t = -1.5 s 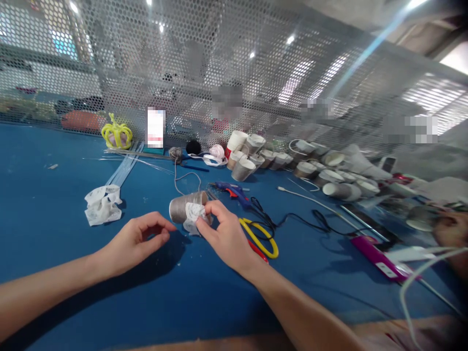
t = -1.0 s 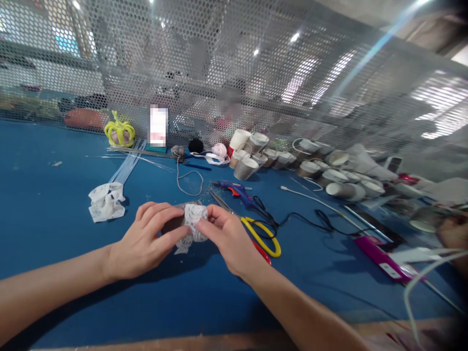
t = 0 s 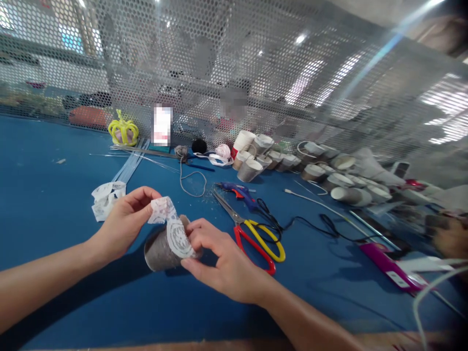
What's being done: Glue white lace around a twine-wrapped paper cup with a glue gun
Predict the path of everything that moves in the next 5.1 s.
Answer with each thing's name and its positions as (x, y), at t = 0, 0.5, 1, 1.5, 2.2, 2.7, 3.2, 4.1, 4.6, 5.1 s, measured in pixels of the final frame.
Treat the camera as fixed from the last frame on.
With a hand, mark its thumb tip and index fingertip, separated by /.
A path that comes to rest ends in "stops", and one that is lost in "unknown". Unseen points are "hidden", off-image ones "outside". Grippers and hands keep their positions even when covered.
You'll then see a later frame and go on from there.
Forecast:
twine-wrapped paper cup: (164, 249) (162, 252) (161, 254) (168, 250) (171, 239) (175, 241) (178, 245) (176, 250) (171, 246) (170, 246)
white lace strip: (174, 230) (173, 239) (173, 242) (184, 232) (187, 232) (187, 233) (189, 238) (189, 231) (186, 222) (186, 223)
left hand: (167, 204)/(160, 203) (173, 210)/(166, 212) (179, 217)/(171, 220) (175, 225)/(187, 226) (187, 250)/(182, 217) (188, 261)/(180, 210) (185, 267)/(182, 210) (185, 235)/(188, 223) (174, 219)/(187, 233) (171, 220)/(189, 233)
right hand: (185, 260)/(199, 263) (184, 270)/(200, 274) (183, 274)/(198, 278) (190, 256)/(201, 256) (189, 239)/(191, 238) (187, 239)/(189, 238) (188, 233)/(188, 237) (193, 235)/(194, 233) (193, 237)/(195, 231) (195, 244)/(195, 228)

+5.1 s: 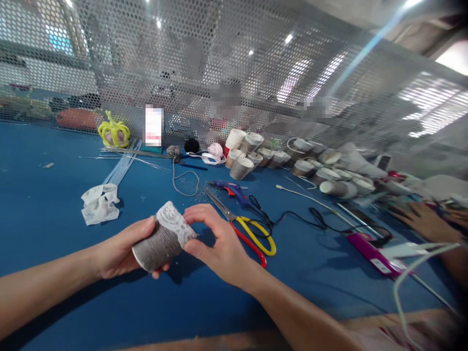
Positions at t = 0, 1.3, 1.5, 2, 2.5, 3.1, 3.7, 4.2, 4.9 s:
twine-wrapped paper cup: (159, 245) (164, 236) (164, 237) (165, 243) (165, 241) (162, 237) (161, 249) (159, 241) (163, 225)
white lace strip: (175, 221) (177, 226) (178, 227) (179, 225) (180, 223) (179, 217) (175, 231) (168, 232) (174, 248)
left hand: (159, 219)/(179, 231) (175, 248)/(170, 206) (176, 250)/(171, 208) (174, 229)/(176, 217) (166, 216)/(179, 230) (160, 207)/(182, 239) (170, 233)/(176, 217) (162, 216)/(155, 224) (169, 226)/(169, 215)
right hand: (182, 242)/(184, 226) (181, 236)/(187, 245) (179, 237)/(185, 243) (183, 227)/(188, 240) (190, 223)/(191, 238) (189, 223)/(188, 236) (176, 248)/(181, 253) (172, 253)/(183, 263) (177, 242)/(182, 249)

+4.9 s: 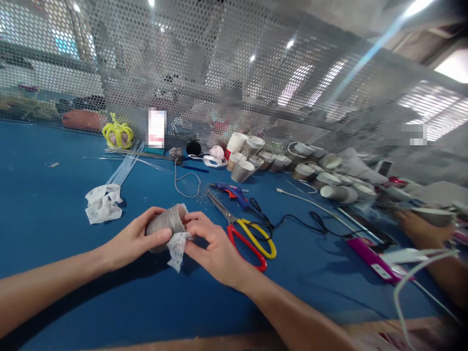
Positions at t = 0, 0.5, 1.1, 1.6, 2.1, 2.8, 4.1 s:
twine-wrapped paper cup: (166, 225) (165, 215) stops
white lace strip: (177, 248) (174, 238) (171, 235) (167, 230) (168, 231) (167, 229) (168, 233)
blue hot glue gun: (233, 192) (233, 192) (235, 174) (223, 211) (221, 214) (220, 217) (224, 214)
left hand: (172, 226)/(171, 215) (169, 224)/(167, 206) (167, 220)/(161, 204) (167, 211)/(160, 206) (166, 211)/(161, 207) (165, 209)/(161, 208) (166, 214)/(162, 207)
right hand: (180, 242)/(185, 249) (236, 186)/(232, 192) (232, 192)/(233, 187) (214, 228)/(217, 237) (215, 231)/(230, 244) (215, 233)/(229, 244) (217, 230)/(234, 242)

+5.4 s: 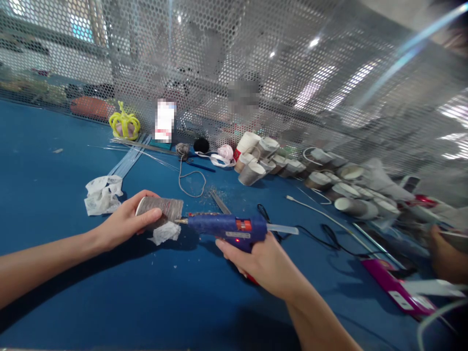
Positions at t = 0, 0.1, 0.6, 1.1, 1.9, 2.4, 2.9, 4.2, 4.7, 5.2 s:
twine-wrapped paper cup: (161, 210) (161, 210) (161, 218) (162, 218) (162, 218) (163, 218) (161, 209) (162, 212) (165, 215) (170, 217)
white lace strip: (166, 232) (167, 232) (168, 243) (167, 241) (166, 246) (171, 244) (170, 227) (172, 229) (174, 232) (182, 228)
blue hot glue gun: (233, 229) (233, 227) (238, 216) (239, 218) (240, 217) (240, 219) (251, 199) (242, 200) stops
left hand: (163, 209)/(162, 205) (162, 210)/(161, 205) (164, 224)/(162, 205) (163, 223)/(162, 201) (165, 227)/(163, 201) (164, 226)/(162, 201) (162, 209)/(161, 200) (162, 213)/(165, 204) (164, 213)/(167, 210) (170, 234)/(168, 199)
right hand: (216, 240)/(229, 252) (216, 238)/(230, 252) (221, 227)/(232, 250) (220, 230)/(234, 250) (223, 228)/(233, 251) (222, 230)/(234, 252) (235, 210)/(238, 219) (181, 230)/(181, 228) (187, 235)/(180, 233) (189, 222)/(187, 226)

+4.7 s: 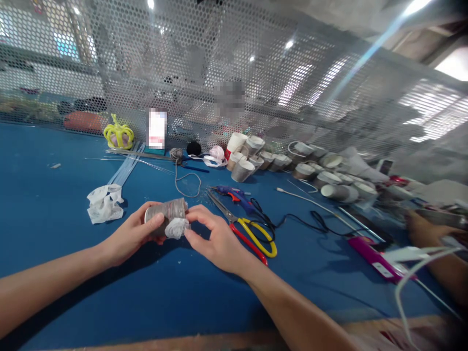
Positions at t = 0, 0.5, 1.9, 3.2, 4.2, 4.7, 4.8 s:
twine-wrapped paper cup: (166, 214) (171, 216) (152, 243) (151, 245) (159, 233) stops
white lace strip: (176, 228) (183, 225) (164, 227) (164, 233) (175, 222) (177, 226) (177, 226)
left hand: (166, 213)/(168, 211) (172, 231)/(167, 200) (157, 206)/(154, 209) (164, 210)/(156, 217) (170, 230)/(172, 217) (173, 241)/(172, 218) (175, 243)/(172, 219)
right hand: (187, 230)/(181, 228) (189, 218)/(187, 222) (174, 246)/(177, 246) (173, 251)/(177, 255) (179, 235)/(183, 237) (181, 229)/(182, 229) (181, 228)/(182, 227)

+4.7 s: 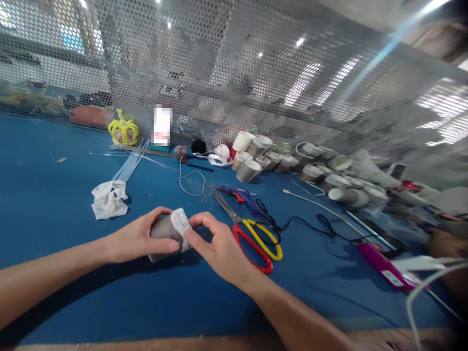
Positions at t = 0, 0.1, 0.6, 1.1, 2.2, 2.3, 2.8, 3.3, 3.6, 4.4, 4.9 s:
twine-wrapped paper cup: (167, 235) (167, 235) (169, 236) (172, 243) (175, 246) (173, 246) (170, 245) (167, 240) (166, 237) (166, 234) (168, 232)
white lace strip: (182, 226) (182, 225) (183, 230) (185, 237) (188, 242) (187, 243) (186, 235) (185, 224) (183, 219) (181, 221) (180, 225)
left hand: (179, 241)/(177, 217) (180, 243)/(177, 218) (181, 253)/(177, 216) (182, 262)/(180, 217) (178, 264)/(183, 215) (180, 264)/(181, 215) (186, 244)/(180, 222) (177, 217)/(182, 228) (172, 213)/(180, 228) (180, 234)/(177, 213) (179, 248)/(178, 209)
right hand: (187, 229)/(188, 229) (187, 228)/(187, 227) (188, 227)/(189, 219) (189, 231)/(189, 211) (192, 228)/(190, 209) (191, 229)/(189, 212) (190, 230)/(190, 211) (192, 228)/(193, 209) (192, 227)/(192, 210) (187, 232)/(182, 224) (185, 234)/(185, 239)

